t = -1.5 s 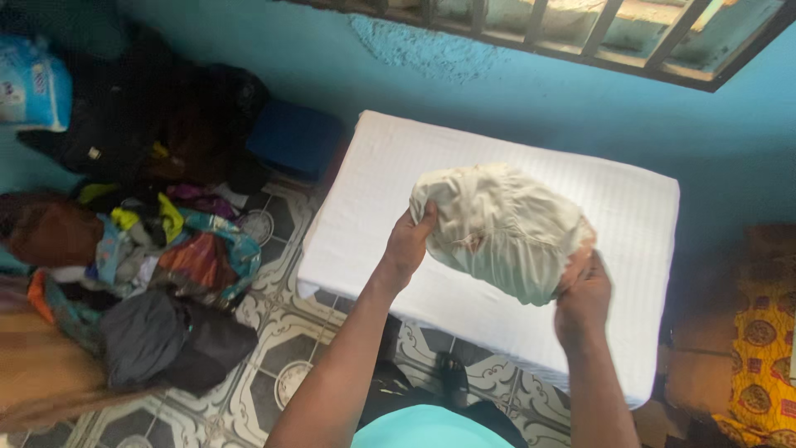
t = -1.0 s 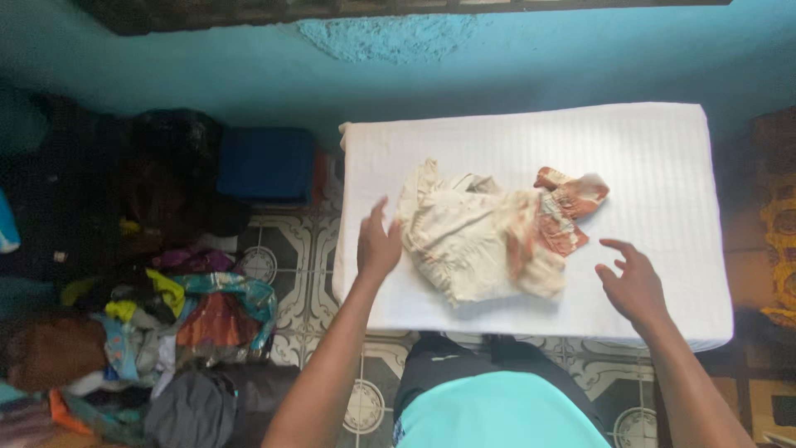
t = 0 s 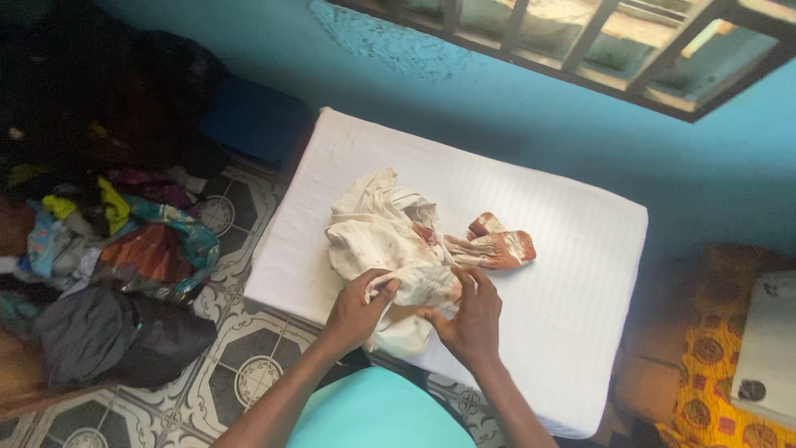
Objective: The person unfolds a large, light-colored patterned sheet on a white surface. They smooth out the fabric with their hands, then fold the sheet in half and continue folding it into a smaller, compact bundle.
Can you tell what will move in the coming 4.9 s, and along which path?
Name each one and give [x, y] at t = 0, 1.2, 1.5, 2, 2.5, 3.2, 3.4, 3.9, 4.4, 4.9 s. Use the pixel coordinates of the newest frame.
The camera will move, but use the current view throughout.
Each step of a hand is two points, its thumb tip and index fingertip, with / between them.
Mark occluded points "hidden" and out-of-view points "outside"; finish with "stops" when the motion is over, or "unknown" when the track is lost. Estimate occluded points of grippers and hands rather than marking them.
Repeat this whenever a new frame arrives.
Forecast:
cream shirt with rust-brown pattern: [408, 258] [504, 159] [466, 229] [471, 230] [473, 233] [475, 226] [475, 226] [470, 231] stops
left hand: [398, 281]/[394, 273] [263, 92]/[247, 104] [317, 264]/[312, 253] [321, 279]/[316, 266] [322, 277]/[319, 263] [357, 285]/[340, 290] [359, 293]/[342, 289] [372, 307]/[364, 292] [361, 317]/[339, 254] [360, 319]/[337, 248]

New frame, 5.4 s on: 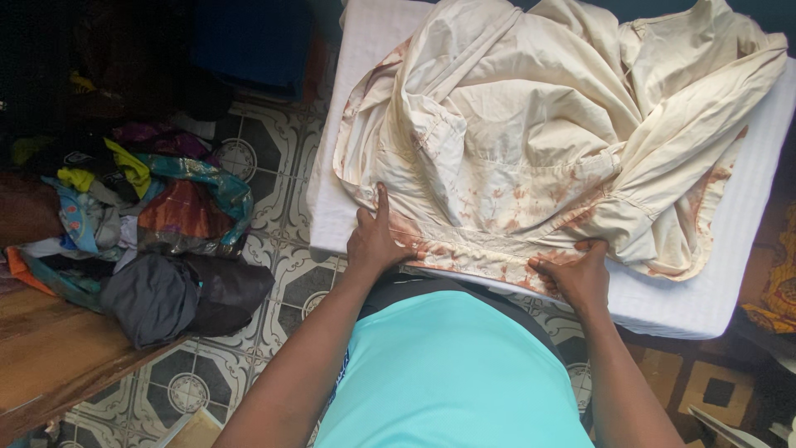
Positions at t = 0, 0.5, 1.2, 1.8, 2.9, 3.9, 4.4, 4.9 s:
cream shirt with rust-brown pattern: [537, 137] [540, 132] [534, 126] [545, 122] [557, 105] [553, 115] [558, 115] [560, 117]
left hand: [418, 257]/[377, 180] [422, 253]/[379, 179] [391, 237]/[405, 227] [400, 170]/[387, 180] [438, 207]/[436, 148] [465, 202]/[482, 170] [473, 207]/[484, 164] [474, 207]/[477, 155]
right hand: [533, 260]/[578, 248] [537, 257]/[579, 245] [567, 281]/[564, 264] [593, 217]/[602, 213] [534, 217]/[569, 185] [518, 223]/[534, 183] [514, 227]/[542, 177] [522, 229]/[544, 185]

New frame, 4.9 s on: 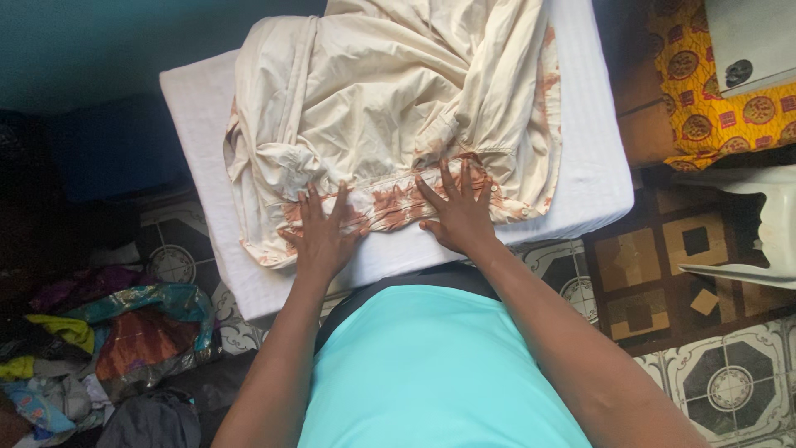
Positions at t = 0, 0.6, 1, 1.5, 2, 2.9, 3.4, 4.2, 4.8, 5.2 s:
cream shirt with rust-brown pattern: [396, 118] [393, 125] [397, 121] [396, 126] [414, 136] [398, 164] [398, 151] [392, 139] [400, 139] [401, 134]
left hand: [367, 233]/[345, 187] [316, 256]/[284, 226] [362, 257]/[368, 244] [302, 240]/[311, 223] [317, 165]/[283, 161] [233, 283]/[247, 282] [348, 247]/[327, 208] [325, 213]/[314, 190] [291, 183]/[290, 179] [245, 213]/[249, 209]
right hand: [422, 227]/[419, 181] [465, 208]/[480, 171] [403, 251]/[390, 199] [437, 261]/[456, 244] [513, 278]/[527, 262] [576, 230]/[576, 211] [432, 151]/[435, 125] [488, 148]/[498, 128] [438, 149]/[439, 147] [452, 166]/[450, 153]

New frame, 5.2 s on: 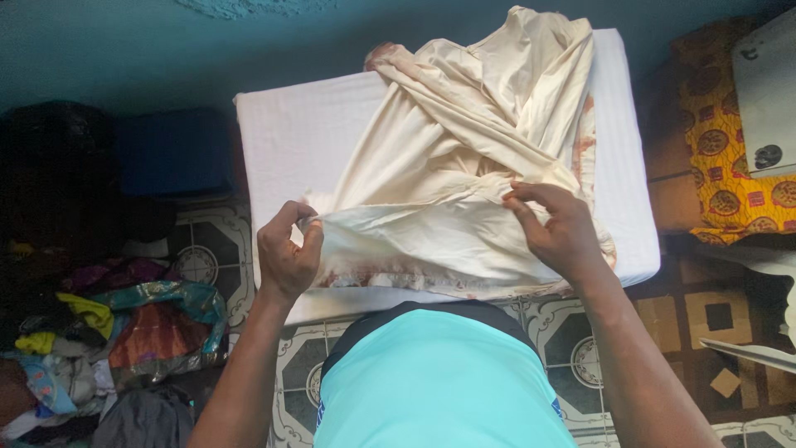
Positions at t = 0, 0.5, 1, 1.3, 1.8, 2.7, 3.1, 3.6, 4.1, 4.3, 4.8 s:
cream shirt with rust-brown pattern: [466, 168] [469, 166] [466, 169] [460, 170] [468, 164] [461, 164] [461, 168] [455, 183] [447, 178] [458, 174] [441, 182]
left hand: [314, 219]/[317, 216] [313, 220]/[313, 221] [310, 226]/[309, 228] [418, 229]/[407, 202] [428, 232]/[420, 231] [420, 231]/[424, 243] [379, 233]/[377, 244] [273, 246]/[272, 257] [316, 194]/[267, 145] [374, 196]/[363, 162] [226, 234]/[221, 214]
right hand: [508, 203]/[507, 191] [432, 200]/[433, 197] [458, 204]/[458, 215] [455, 215]/[453, 226] [465, 221]/[473, 210] [482, 189]/[467, 196] [463, 232]/[467, 227] [566, 168]/[569, 157] [512, 107]/[525, 80] [399, 203]/[384, 154] [513, 253]/[515, 247]

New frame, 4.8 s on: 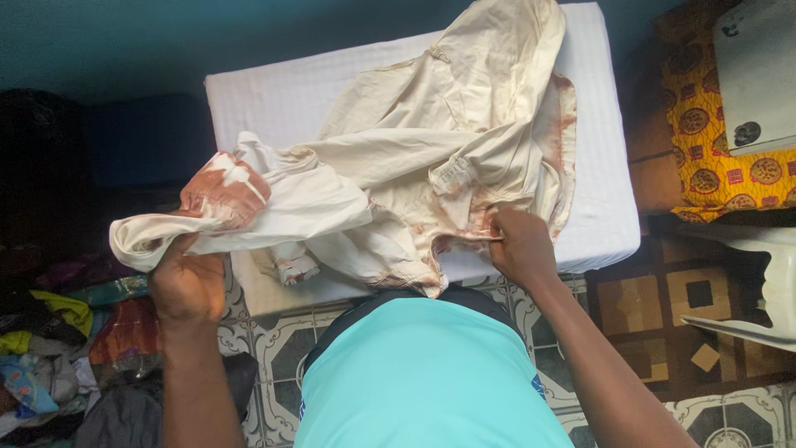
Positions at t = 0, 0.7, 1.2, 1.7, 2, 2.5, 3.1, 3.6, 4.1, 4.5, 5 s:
cream shirt with rust-brown pattern: [417, 168] [417, 157] [390, 144] [381, 144] [391, 158] [415, 214] [466, 221] [434, 160] [430, 162] [402, 164] [414, 129]
left hand: [187, 231]/[181, 209] [290, 204]/[239, 192] [296, 206]/[301, 179] [266, 227]/[267, 184] [273, 245]/[258, 221] [210, 280]/[195, 251] [179, 170]/[173, 151] [306, 270]/[281, 265] [290, 284]/[285, 284] [172, 277]/[196, 253] [322, 250]/[284, 239]
right hand: [494, 238]/[495, 232] [488, 226]/[485, 216] [462, 158]/[499, 81] [497, 137]/[514, 101] [523, 200]/[516, 163] [611, 198]/[586, 187] [653, 77]/[651, 35] [516, 225]/[534, 190] [533, 181]/[537, 198] [486, 216]/[481, 214] [533, 160]/[519, 148]

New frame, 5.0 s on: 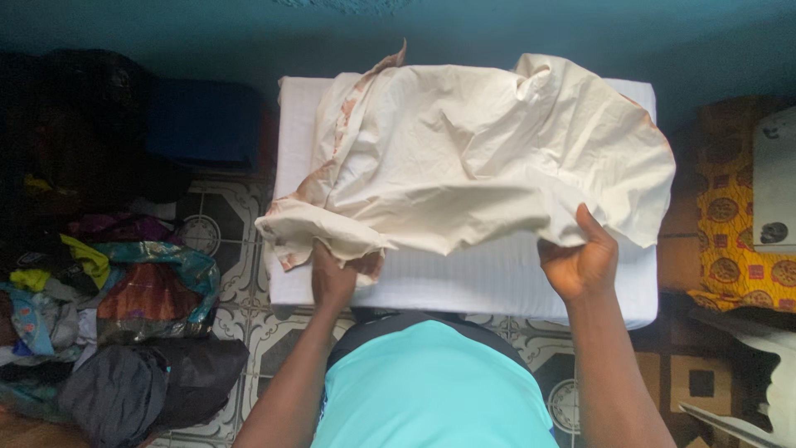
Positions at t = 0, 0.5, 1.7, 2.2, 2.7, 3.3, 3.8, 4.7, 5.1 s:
cream shirt with rust-brown pattern: [473, 162] [462, 192] outside [490, 151] [463, 179] [469, 185] [470, 178] [448, 173] [452, 173]
left hand: [360, 257]/[325, 240] [280, 281]/[246, 284] outside [258, 170]/[254, 168] [316, 255]/[303, 253] [370, 279]/[360, 291] [359, 236]/[346, 236] [343, 125]/[333, 119] [437, 196]/[426, 162]
right hand: [583, 208]/[568, 196] [544, 290]/[538, 281] unknown

